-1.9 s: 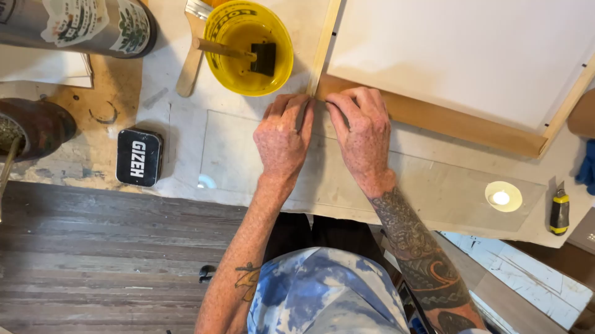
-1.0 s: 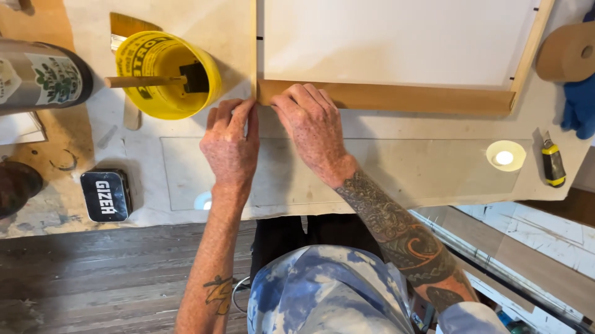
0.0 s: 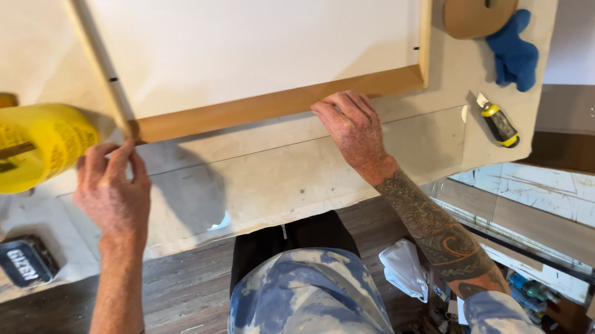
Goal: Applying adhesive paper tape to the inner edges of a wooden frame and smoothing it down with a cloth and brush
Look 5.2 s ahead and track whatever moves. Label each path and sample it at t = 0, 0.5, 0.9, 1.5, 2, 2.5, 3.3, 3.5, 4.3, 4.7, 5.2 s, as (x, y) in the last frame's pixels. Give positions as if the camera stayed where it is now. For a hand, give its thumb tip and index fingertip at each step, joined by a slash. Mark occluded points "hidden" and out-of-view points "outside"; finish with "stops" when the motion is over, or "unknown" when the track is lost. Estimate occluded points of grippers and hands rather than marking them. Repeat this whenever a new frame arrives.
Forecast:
strip of brown paper tape: (279, 104) (286, 106) (288, 106) (283, 107) (276, 105) (254, 102) (235, 104) (232, 105) (258, 105) (259, 108) (279, 108)
left hand: (126, 146)/(133, 141) (129, 148)/(132, 143) (125, 150)/(131, 143) (134, 154)/(130, 143) (135, 143)/(131, 140) (124, 144)/(114, 137) (112, 147)/(101, 138) (113, 148)/(103, 141) (133, 144)/(129, 137) (135, 146)/(133, 138) (142, 146)/(142, 142)
right hand: (316, 106)/(317, 107) (395, 93)/(397, 91) (422, 87)/(425, 84) (413, 99)/(419, 88) (362, 103)/(368, 95) (285, 117)/(280, 107) (183, 137)/(170, 127) (165, 140)/(149, 131) (180, 135)/(171, 134) (267, 124)/(259, 113) (353, 105)/(349, 95)

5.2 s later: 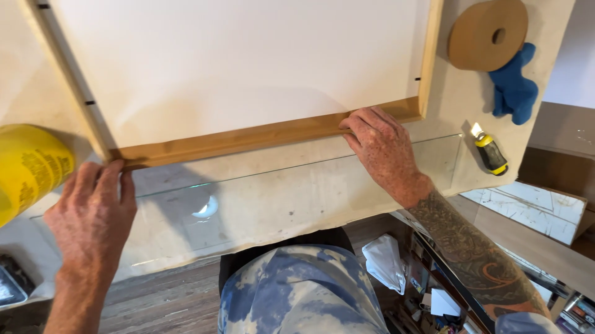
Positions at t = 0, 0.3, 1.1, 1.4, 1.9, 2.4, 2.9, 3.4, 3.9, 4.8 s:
strip of brown paper tape: (271, 135) (272, 135) (261, 132) (252, 136) (274, 133) (275, 135) (272, 135) (252, 139) (237, 137) (268, 137)
left hand: (122, 169)/(121, 165) (119, 169)/(120, 165) (178, 151)/(178, 155) (182, 153)/(183, 151) (192, 154)/(185, 148) (190, 154)/(187, 151) (175, 155)/(167, 156) (122, 162)/(119, 160) (114, 167)/(84, 180) (117, 169)/(114, 166)
right hand: (348, 134)/(345, 127) (373, 132)/(371, 122) (296, 138)/(292, 132) (268, 137)/(265, 138) (377, 129)/(378, 115) (408, 124)/(410, 112) (408, 121)/(411, 116) (330, 133)/(328, 129) (187, 155)/(177, 154) (331, 137)/(329, 129)

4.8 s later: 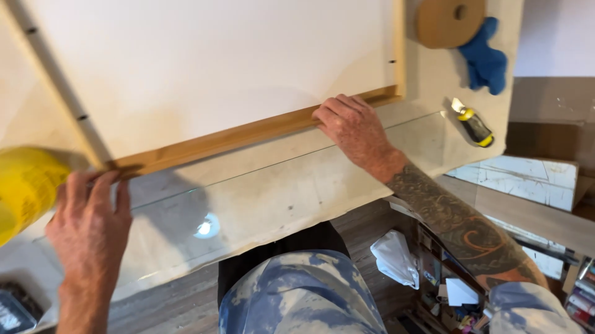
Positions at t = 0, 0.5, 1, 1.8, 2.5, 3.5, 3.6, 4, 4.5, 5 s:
blue cloth: (484, 59) (484, 59) (420, 114) (390, 174) (415, 179) (429, 170) (433, 170) (405, 155) (403, 99) (402, 93)
left hand: (120, 176)/(116, 173) (116, 190)/(98, 169) (133, 200)/(111, 183) (369, 164)/(361, 157) (411, 187)/(404, 185) (431, 170)/(429, 161) (422, 158)/(421, 152) (401, 168)/(389, 156) (218, 177)/(196, 165) (147, 162)/(110, 154)
right hand: (321, 125)/(318, 117) (474, 59)/(489, 44) (428, 109)/(422, 94) (404, 160)/(399, 140) (453, 162)/(447, 130) (457, 159)/(444, 149) (464, 151)/(443, 147) (420, 138)/(410, 137) (399, 104)/(398, 90) (398, 101)/(392, 89)

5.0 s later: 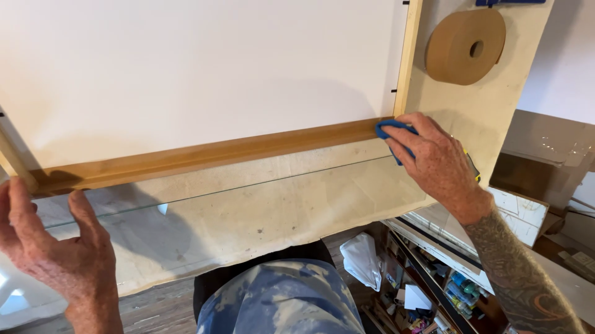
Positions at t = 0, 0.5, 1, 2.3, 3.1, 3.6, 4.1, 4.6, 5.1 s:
blue cloth: (394, 133) (374, 138) (392, 134) (99, 183) (28, 187) outside (14, 178) (127, 166) (93, 171)
left hand: (70, 187)/(13, 177) (65, 188)/(7, 174) (60, 189)/(6, 176) (41, 201)/outside (47, 205)/outside (37, 204)/outside (68, 201)/outside (84, 195)/outside (89, 187)/outside
right hand: (388, 142)/(383, 127) (365, 145)/(367, 131) (386, 141)/(388, 126) (91, 186)/(84, 181) (43, 182)/(15, 184) outside (20, 189)/(20, 192) (153, 167)/(116, 172) (110, 184)/(84, 178)

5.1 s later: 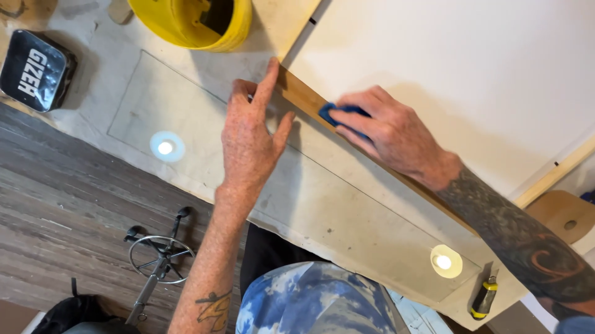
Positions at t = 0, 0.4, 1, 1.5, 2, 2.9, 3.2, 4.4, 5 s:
blue cloth: (342, 114) (315, 98) (365, 139) (447, 197) (435, 187) (454, 241) (459, 242) (409, 176) (481, 227)
left hand: (292, 114)/(274, 61) (295, 113)/(272, 59) (307, 117)/(272, 66) (321, 121)/(282, 69) (322, 126)/(289, 77) (429, 234)/(436, 223) (431, 226)/(427, 210) (395, 206)/(392, 174) (397, 210)/(396, 177)
right hand: (339, 130)/(333, 113) (305, 103)/(302, 96) (368, 146)/(362, 143) (452, 199)/(443, 198) (426, 189)/(421, 186) (448, 229)/(440, 213) (436, 231)/(440, 213) (402, 179)/(400, 166) (475, 224)/(470, 215)

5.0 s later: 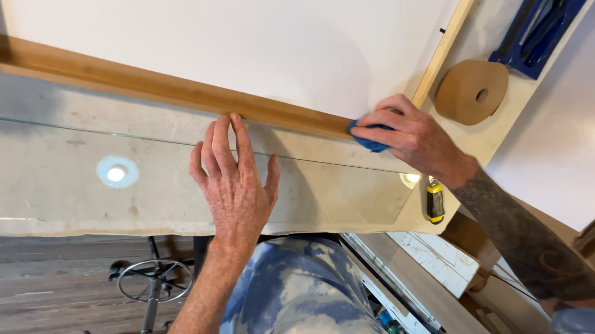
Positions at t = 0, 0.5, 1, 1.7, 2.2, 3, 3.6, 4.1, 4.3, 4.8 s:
blue cloth: (372, 135) (375, 140) (465, 134) (421, 196) (434, 158) (400, 147) (387, 142) (330, 137) (249, 121) (28, 69)
left hand: (272, 154)/(235, 118) (292, 160)/(281, 129) (326, 162)/(337, 136) (395, 131)/(405, 114) (361, 196)/(371, 182) (307, 176)/(302, 140) (286, 165)/(279, 128) (293, 179)/(281, 131) (288, 192)/(283, 155) (202, 193)/(186, 164)
right hand: (368, 135)/(354, 127) (378, 143)/(363, 135) (455, 136)/(452, 114) (421, 178)/(411, 169) (420, 148)/(420, 138) (396, 148)/(388, 131) (389, 141)/(378, 131) (316, 130)/(308, 125) (228, 109)/(219, 105) (15, 54)/outside

